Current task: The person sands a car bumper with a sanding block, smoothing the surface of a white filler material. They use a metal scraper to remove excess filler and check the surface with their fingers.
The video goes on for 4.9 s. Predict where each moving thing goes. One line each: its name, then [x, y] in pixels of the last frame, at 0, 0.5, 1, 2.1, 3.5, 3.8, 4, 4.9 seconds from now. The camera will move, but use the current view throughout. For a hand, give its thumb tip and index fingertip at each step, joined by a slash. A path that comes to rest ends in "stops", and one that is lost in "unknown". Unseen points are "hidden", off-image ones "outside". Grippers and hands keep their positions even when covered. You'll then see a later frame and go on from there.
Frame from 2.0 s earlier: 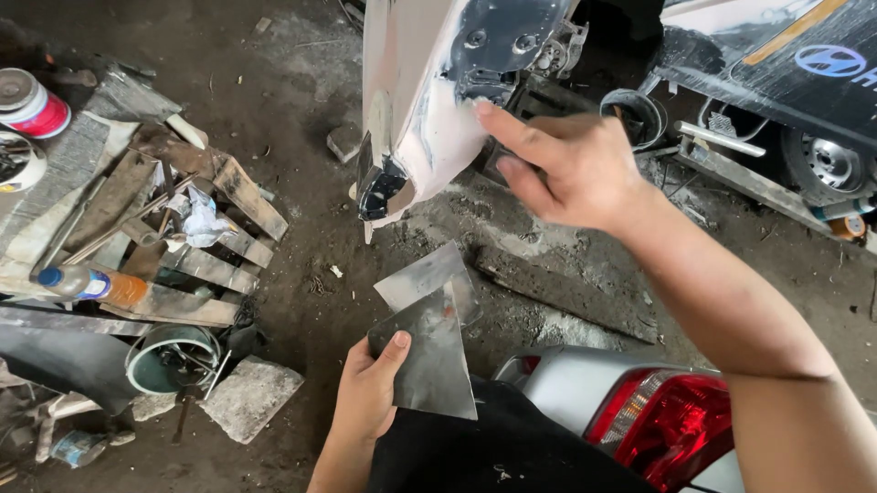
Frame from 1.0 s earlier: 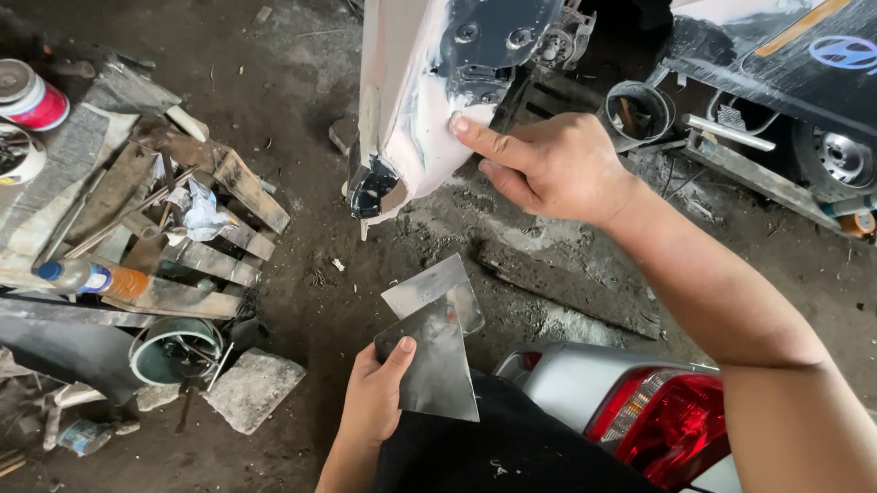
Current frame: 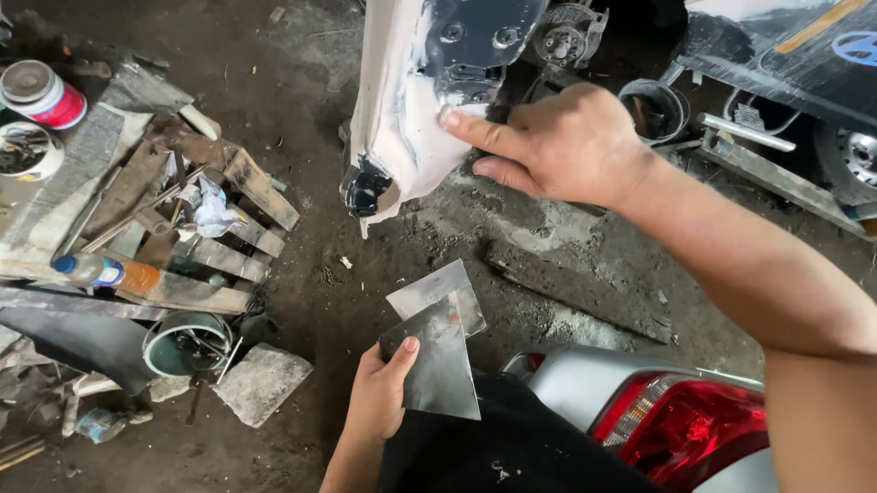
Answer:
dark metal scraper plate: [437, 364] [442, 359] [435, 355] [363, 296] hidden hidden hidden [315, 270]
filler-smeared metal scraper plate: [437, 294] [435, 290] [423, 284] [317, 256] hidden hidden hidden [383, 281]
left hand: [410, 341]/[423, 341] [413, 339]/[425, 337] [402, 338]/[413, 331] [344, 283]/[342, 275] unknown
right hand: [482, 170]/[442, 117] [469, 200]/[428, 165] [452, 141]/[422, 58] unknown

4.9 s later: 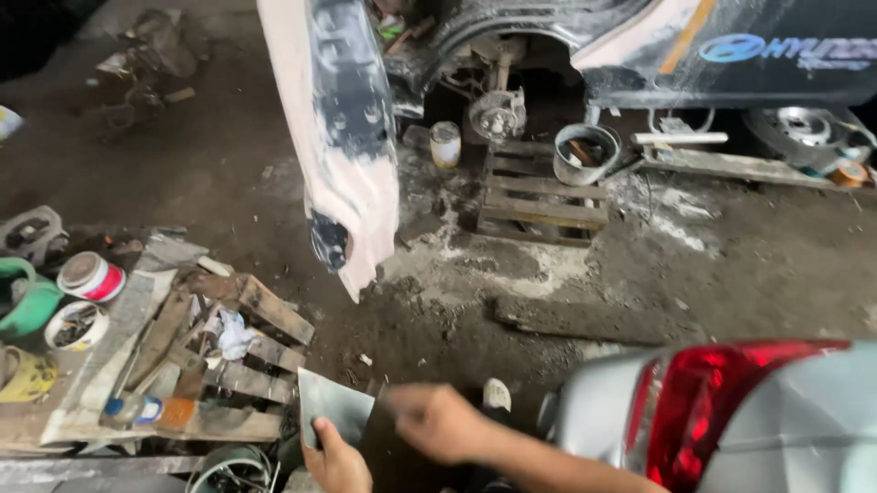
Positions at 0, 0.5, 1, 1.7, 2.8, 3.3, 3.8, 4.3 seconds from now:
dark metal scraper plate: [333, 411] [340, 414] [328, 426] hidden [313, 463] [367, 477] [343, 442] [383, 416]
filler-smeared metal scraper plate: [388, 407] [372, 412] [358, 391] [338, 362] [323, 439] [371, 452] [402, 412] [361, 361]
left hand: [328, 413]/[321, 400] [311, 456]/[330, 435] [301, 449]/[306, 424] unknown
right hand: [403, 420]/[387, 393] [379, 436]/[359, 428] [355, 446]/[329, 430] [336, 384]/[329, 347] [351, 490]/[316, 484] [362, 441]/[345, 410] [403, 409]/[387, 370] [383, 353]/[364, 327]

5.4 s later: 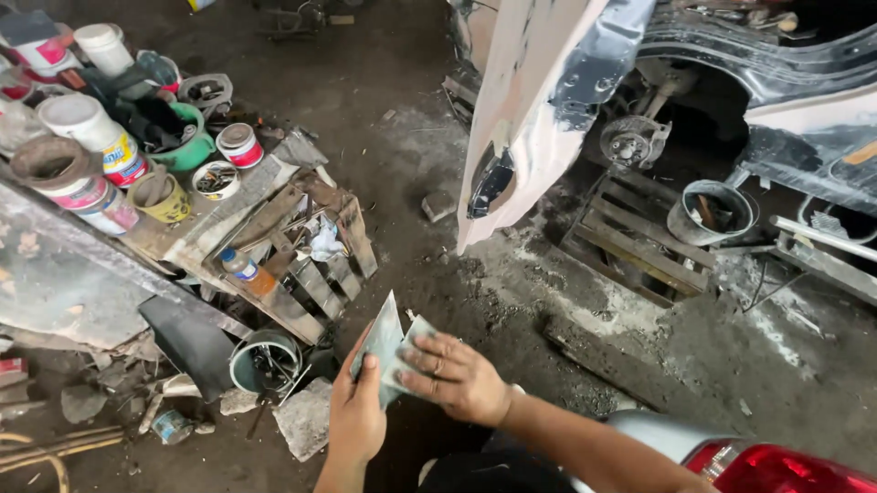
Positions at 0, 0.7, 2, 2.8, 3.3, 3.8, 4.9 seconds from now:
dark metal scraper plate: [380, 345] [372, 351] [591, 315] [656, 227] [591, 238] [545, 247] [540, 234]
filler-smeared metal scraper plate: [414, 351] [441, 389] hidden hidden hidden hidden [542, 214]
left hand: [370, 358]/[376, 331] [365, 362]/[365, 340] [585, 304]/[598, 313] [682, 250]/[665, 233] unknown
right hand: [426, 386]/[401, 373] [445, 378]/[447, 340] [726, 369]/[731, 381] [671, 239]/[660, 230] [602, 226]/[600, 228] [622, 230]/[614, 241] [620, 218]/[618, 228]

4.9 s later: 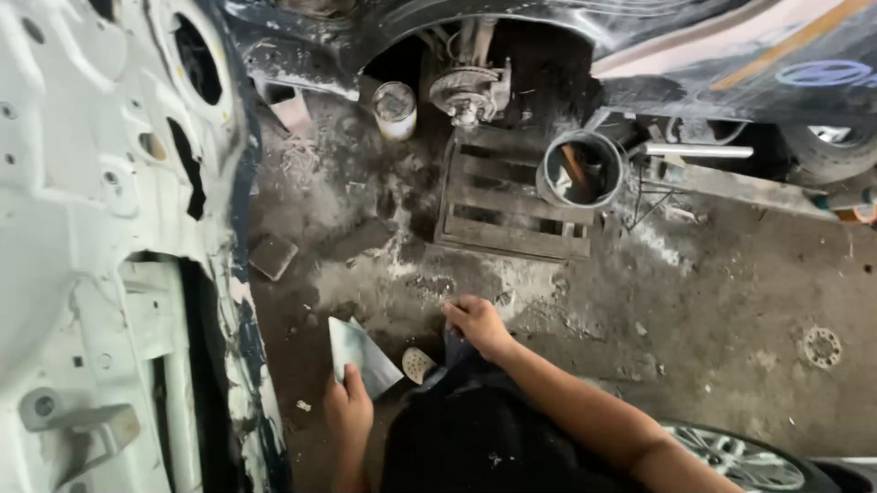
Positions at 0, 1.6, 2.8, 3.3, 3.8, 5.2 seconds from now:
dark metal scraper plate: [359, 359] outside outside outside outside outside
thin metal hand tool: hidden hidden hidden hidden [137, 441] outside
left hand: [352, 369]/[356, 384] outside outside unknown
right hand: [447, 311]/[449, 321] outside outside outside [149, 452]/[163, 434] outside

